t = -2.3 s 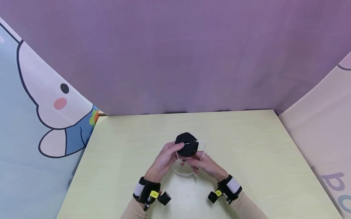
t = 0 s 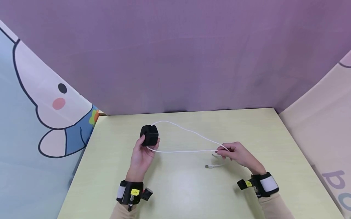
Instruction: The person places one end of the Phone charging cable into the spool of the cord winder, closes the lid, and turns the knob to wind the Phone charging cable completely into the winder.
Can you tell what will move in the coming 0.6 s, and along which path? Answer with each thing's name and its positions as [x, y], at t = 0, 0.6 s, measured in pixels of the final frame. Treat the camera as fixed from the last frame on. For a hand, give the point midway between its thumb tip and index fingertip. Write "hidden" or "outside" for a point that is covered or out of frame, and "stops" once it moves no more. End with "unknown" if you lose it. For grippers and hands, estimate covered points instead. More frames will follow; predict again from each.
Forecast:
black octagonal cord winder: [149, 135] [142, 136]
right hand: [218, 154] [226, 152]

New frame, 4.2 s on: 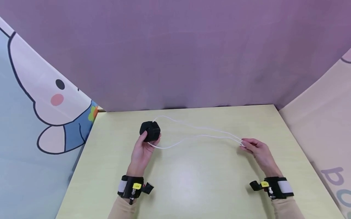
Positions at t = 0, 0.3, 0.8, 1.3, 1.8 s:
black octagonal cord winder: [150, 131] [156, 134] [167, 139] [177, 146] [179, 149]
left hand: [146, 129] [154, 131] [164, 139] [175, 145] [178, 148]
right hand: [241, 143] [232, 144] [222, 143] [211, 145] [205, 146]

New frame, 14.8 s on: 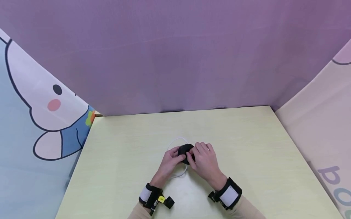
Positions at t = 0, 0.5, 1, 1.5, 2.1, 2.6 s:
white phone charging cable: [180, 175] [182, 170] stops

